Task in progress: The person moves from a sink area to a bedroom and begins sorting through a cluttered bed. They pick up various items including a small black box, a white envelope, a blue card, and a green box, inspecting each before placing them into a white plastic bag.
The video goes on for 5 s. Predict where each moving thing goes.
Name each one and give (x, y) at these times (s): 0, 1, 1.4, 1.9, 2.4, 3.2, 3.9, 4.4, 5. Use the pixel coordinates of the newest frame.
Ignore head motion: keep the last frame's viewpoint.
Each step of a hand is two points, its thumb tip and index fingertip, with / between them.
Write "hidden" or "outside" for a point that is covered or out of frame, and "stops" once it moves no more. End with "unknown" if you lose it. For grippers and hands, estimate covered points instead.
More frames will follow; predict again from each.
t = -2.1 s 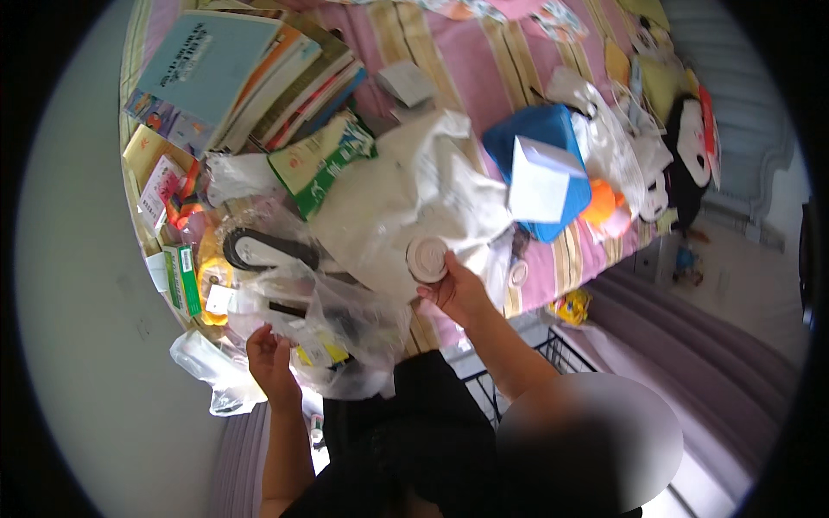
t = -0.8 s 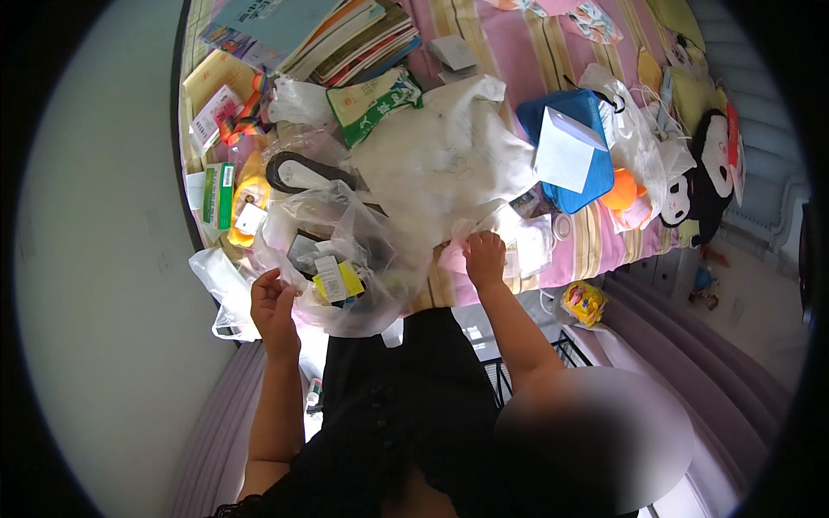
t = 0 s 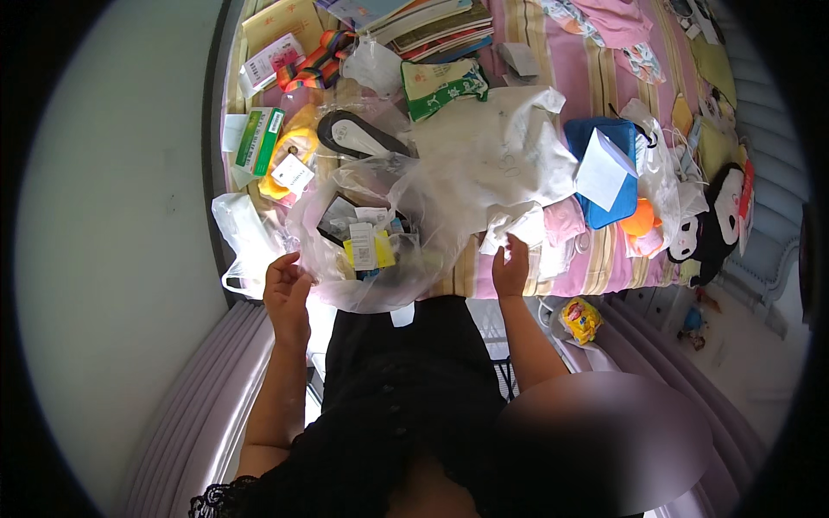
translucent plastic bag: (373, 236) (400, 266) (400, 266) (400, 266) (400, 266) (405, 248) (361, 243) (341, 273) (358, 266)
small picture card in clear sleeve: hidden (513, 282) (493, 276) (495, 293) (488, 296) (507, 264) stops
packaged black and white liner socks: (360, 137) (360, 137) (360, 137) (360, 137) (360, 137) (360, 137) (360, 137) (344, 136) (364, 166)
left hand: (308, 278)/(296, 256) (494, 315)/(498, 310) (492, 312)/(490, 304) (491, 328)/(484, 299) (488, 319)/(480, 301) (413, 297)/(401, 281) (317, 260)/(307, 255) (300, 331)/(299, 316) (314, 320)/(316, 306)
right hand: (504, 250)/(511, 237) (536, 315)/(504, 265) (513, 294)/(502, 285) (522, 286)/(506, 284) (530, 298)/(504, 289) (492, 269)/(491, 268) (396, 236)/(393, 218) (350, 162)/(361, 148) (410, 169)/(411, 139)

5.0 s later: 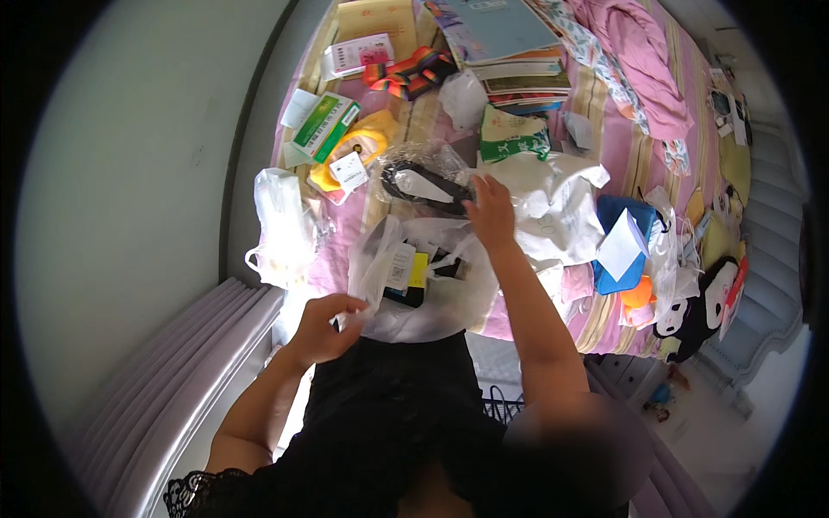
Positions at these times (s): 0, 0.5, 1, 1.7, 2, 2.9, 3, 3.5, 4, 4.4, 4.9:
translucent plastic bag: (421, 281) (432, 282) (430, 276) (429, 275) (428, 270) (403, 271) (408, 268) (425, 288) stops
packaged black and white liner socks: (425, 186) (481, 204) (569, 213) stops
white tote bag: (551, 207) (551, 207) (551, 207) (536, 205) (549, 204) (605, 417) stops
green and white medicine box: (325, 127) (325, 127) (325, 127) (325, 127) (325, 127) (331, 130) (331, 136) (322, 134) (360, 237) (348, 199) (418, 234)
left hand: (357, 322)/(362, 308) (365, 320)/(367, 306) (359, 300)/(361, 285) (367, 289)/(366, 274) (359, 270)/(365, 240) (349, 277)/(351, 252) (351, 277)/(352, 252) (358, 294)/(353, 263) (235, 241)/(315, 187) (276, 297)/(298, 229) (403, 361)/(323, 357)
right hand: (470, 204)/(480, 177) (523, 242)/(525, 236) (528, 267)/(540, 273) (490, 244)/(501, 240) (504, 230)/(503, 228) (341, 123)/(360, 109) (349, 129)/(366, 120) (342, 121)/(349, 124) (326, 150)/(324, 131) (460, 290)/(445, 221) (508, 344)/(517, 263)

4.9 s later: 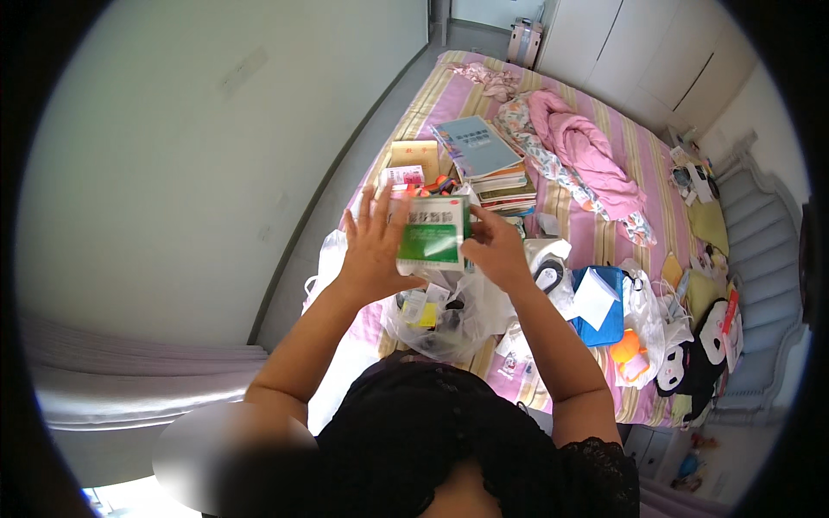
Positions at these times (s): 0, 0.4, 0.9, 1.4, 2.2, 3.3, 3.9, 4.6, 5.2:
translucent plastic bag: (440, 319) (440, 319) (440, 319) (440, 319) (440, 319) (440, 319) (440, 319) (440, 319) (427, 306)
green and white medicine box: (431, 233) (425, 218) (427, 217) (426, 234) (428, 285) (476, 131) stops
pink and white medicine box: (403, 177) (403, 177) (403, 177) (403, 177) (403, 177) (401, 179) (379, 188) (426, 253) (420, 295)
left hand: (418, 276)/(400, 192) (412, 261)/(393, 197) (410, 257)/(380, 179) (420, 277)/(384, 200) (431, 315)/(415, 250) (366, 258)/(360, 239) (375, 192)/(378, 193) (425, 270)/(399, 239) (383, 306)/(376, 308)
right hand: (469, 241)/(468, 208) (467, 232)/(451, 196) (458, 236)/(449, 194) (446, 250)/(441, 222) (442, 289)/(449, 259) (403, 193)/(396, 166) (385, 207)/(388, 171) (440, 249)/(440, 248) (426, 307)/(432, 305)

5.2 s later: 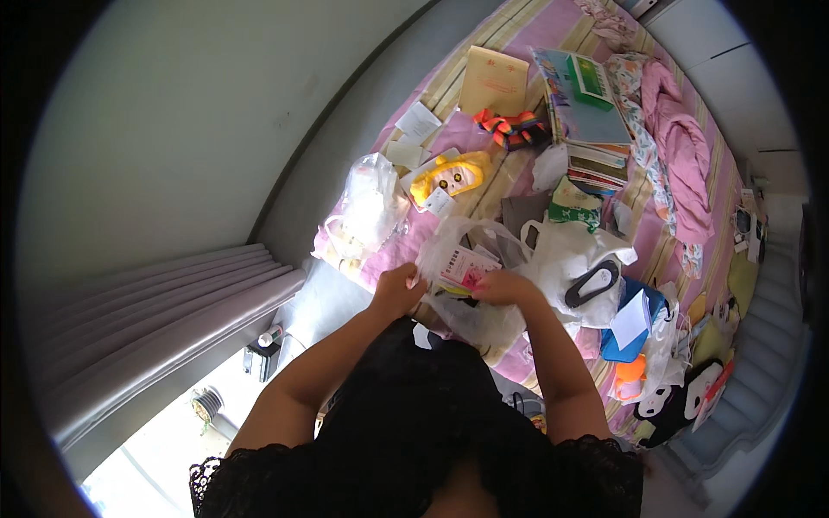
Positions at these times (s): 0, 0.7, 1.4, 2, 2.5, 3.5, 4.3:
translucent plastic bag: (474, 285) (466, 291) (450, 287) (451, 289) (482, 308) stops
pink and white medicine box: (469, 269) (458, 254) (458, 254) (458, 254) hidden hidden hidden
small white receipt: (439, 202) (445, 172) (461, 231) hidden hidden hidden hidden
handwritten paper note: (404, 153) (404, 153) (404, 153) (399, 154) (452, 203) (525, 317) (541, 316)
left hand: (425, 282)/(415, 280) (400, 280)/(400, 273) (396, 262)/(401, 255) (399, 258)/(406, 249) (429, 208)/(440, 218) (488, 308)/(484, 288) (494, 300)/(486, 287)
right hand: (473, 287)/(478, 283) (457, 172)/(456, 170) (427, 136)/(436, 122) (415, 166)/(416, 160) (480, 243)/(490, 236) (537, 284)/(533, 279) (558, 285)/(555, 282)

